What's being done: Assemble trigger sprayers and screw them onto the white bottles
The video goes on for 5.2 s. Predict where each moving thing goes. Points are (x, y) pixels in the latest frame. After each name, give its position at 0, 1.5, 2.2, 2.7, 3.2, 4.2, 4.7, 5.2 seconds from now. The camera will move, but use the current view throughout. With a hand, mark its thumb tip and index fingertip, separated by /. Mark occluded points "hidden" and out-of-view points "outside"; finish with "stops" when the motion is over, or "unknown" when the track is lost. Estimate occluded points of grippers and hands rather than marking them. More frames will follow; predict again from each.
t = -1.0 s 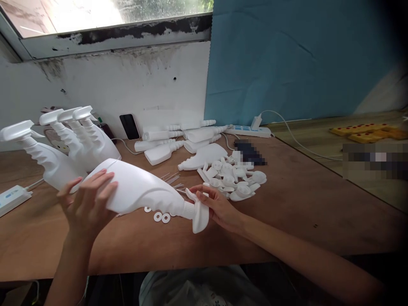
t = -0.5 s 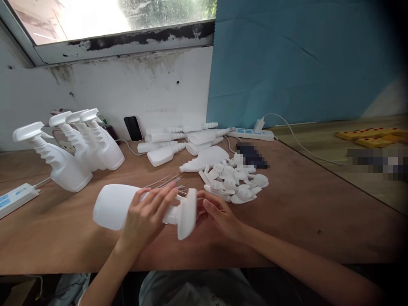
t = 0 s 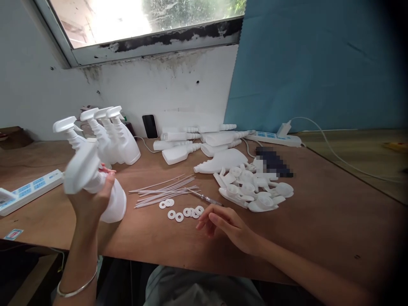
white spray bottle with trigger: (103, 191) (101, 160) stops
white trigger sprayer head: (234, 196) (234, 196) (233, 192) (227, 191) (199, 222) (202, 232) (202, 232) (199, 232)
white ring washer: (171, 214) (171, 214) (171, 214) (172, 215) (185, 224) (195, 231) stops
left hand: (115, 171)/(106, 169) (107, 151)/(98, 153) (149, 185)/(150, 182) (181, 220)/(184, 213) (185, 226)/(188, 219) (191, 234)/(196, 235) (191, 234)/(196, 236) (195, 237)/(196, 234)
right hand: (209, 213)/(202, 222) (198, 225)/(197, 233) (219, 195)/(214, 186) (230, 193)/(222, 188) (204, 228)/(198, 214) (197, 244)/(197, 231) (197, 242)/(196, 231) (199, 240)/(196, 234)

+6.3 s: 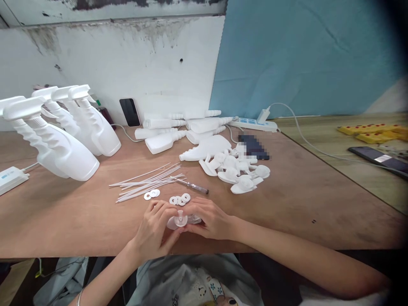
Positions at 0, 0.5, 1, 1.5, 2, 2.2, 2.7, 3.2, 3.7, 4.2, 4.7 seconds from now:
thin white dip tube: hidden hidden (152, 185) (143, 188) (170, 151) (163, 179) (134, 175) (137, 175) (132, 237) (108, 234) (117, 254)
left hand: (179, 225)/(182, 219) (161, 211)/(167, 200) (133, 198)/(133, 203) (114, 200)/(115, 201) (148, 187)/(152, 178) (172, 190)/(174, 188) (175, 208)/(175, 205) (175, 211)/(181, 207) (179, 216)/(189, 218) (177, 217)/(185, 219) (177, 216)/(185, 223)

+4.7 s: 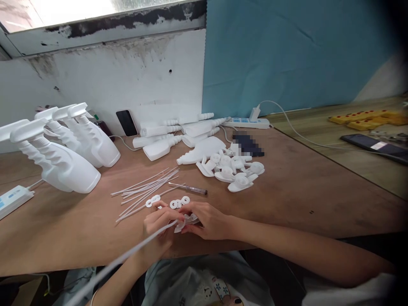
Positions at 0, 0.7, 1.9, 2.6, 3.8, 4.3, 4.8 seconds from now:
white plastic bottle: (160, 149) (160, 149) (140, 167) (136, 165) (163, 174) (154, 181) (156, 179)
white trigger sprayer head: (186, 223) (193, 175) (236, 153) (242, 151) (222, 164) (210, 186) (213, 171)
thin white dip tube: (121, 258) (120, 177) (194, 149) (192, 148) hidden hidden hidden
left hand: (177, 218)/(184, 224) (176, 177)/(175, 176) (128, 183)/(124, 169) (124, 183)/(121, 169) (136, 183)/(143, 171) (126, 167)/(132, 178) (122, 167)/(135, 169)
right hand: (182, 230)/(181, 217) (205, 178)/(194, 175) (225, 153)/(232, 143) (231, 153)/(239, 141) (207, 173)/(213, 158) (201, 187)/(199, 184) (201, 174)/(205, 169)

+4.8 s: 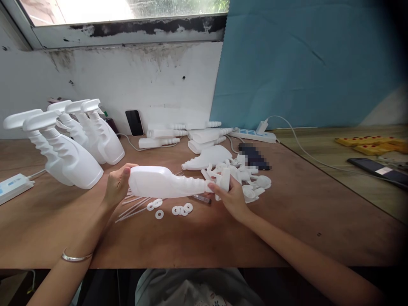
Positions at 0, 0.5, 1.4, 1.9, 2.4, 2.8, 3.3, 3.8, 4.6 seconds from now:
white plastic bottle: (163, 183) (164, 178) (164, 183) (164, 181) (163, 176) (160, 174) (149, 180) (142, 188) (105, 163)
white trigger sprayer head: (221, 181) (217, 208) (211, 215) (213, 210) (222, 187) (219, 183) (214, 190) (210, 201) (96, 125)
left hand: (129, 167)/(141, 169) (138, 167)/(136, 166) (134, 162)/(141, 166) (136, 176)/(136, 167) (137, 178)/(137, 159) (138, 183)/(135, 154) (125, 175)/(121, 173) (180, 189)/(199, 177) (113, 141)/(110, 137)
right hand: (208, 182)/(212, 177) (208, 206)/(209, 202) (205, 210)/(202, 211) (205, 208)/(205, 206) (206, 195)/(210, 184) (211, 181)/(208, 177) (212, 174)/(205, 182) (204, 199)/(195, 198) (201, 205)/(190, 196)

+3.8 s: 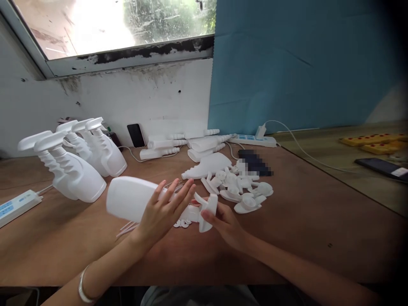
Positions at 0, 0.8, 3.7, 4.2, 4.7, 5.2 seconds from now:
white plastic bottle: (140, 201) (107, 177) hidden hidden (110, 173) (110, 173)
white trigger sprayer head: (207, 212) (99, 143) hidden hidden hidden hidden
white trigger sprayer head: (210, 184) (210, 184) hidden hidden (191, 196) (184, 213)
white ring washer: hidden (156, 228) hidden hidden hidden (183, 231)
left hand: (178, 200)/(195, 188) (114, 156)/(111, 152) unknown

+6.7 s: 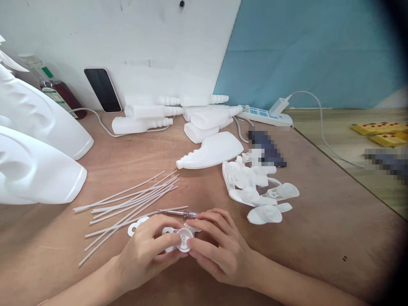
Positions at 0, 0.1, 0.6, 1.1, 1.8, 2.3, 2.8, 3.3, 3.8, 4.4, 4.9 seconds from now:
white trigger sprayer head: (185, 238) (185, 242) (186, 245) (184, 247) (184, 239) (184, 240) (198, 222) (195, 222) (195, 220) (194, 218) (194, 217)
white ring washer: (184, 240) (185, 243) (186, 245) (183, 248) (185, 237) (185, 237) (199, 220) (194, 219) (193, 217) (192, 215) (193, 213)
thin white dip tube: (131, 222) (131, 222) (131, 222) (131, 222) (131, 222) (131, 222) (131, 222) (140, 201) (122, 187) (158, 148) (139, 133)
left hand: (183, 246)/(186, 244) (184, 250)/(187, 247) (183, 254)/(189, 248) (184, 256)/(189, 252) (183, 248)/(189, 236) (180, 251)/(189, 230) (147, 218)/(148, 221) (142, 197)/(141, 203) (99, 196)/(110, 192) (191, 181)/(186, 183) (174, 179)/(176, 176)
right hand: (197, 246)/(188, 243) (194, 247)/(188, 244) (195, 245)/(184, 248) (193, 247)/(183, 249) (192, 244)/(189, 228) (194, 242)/(187, 232) (203, 228)/(203, 216) (203, 226)/(199, 214) (202, 225)/(198, 214) (202, 223)/(196, 209) (202, 223)/(193, 211)

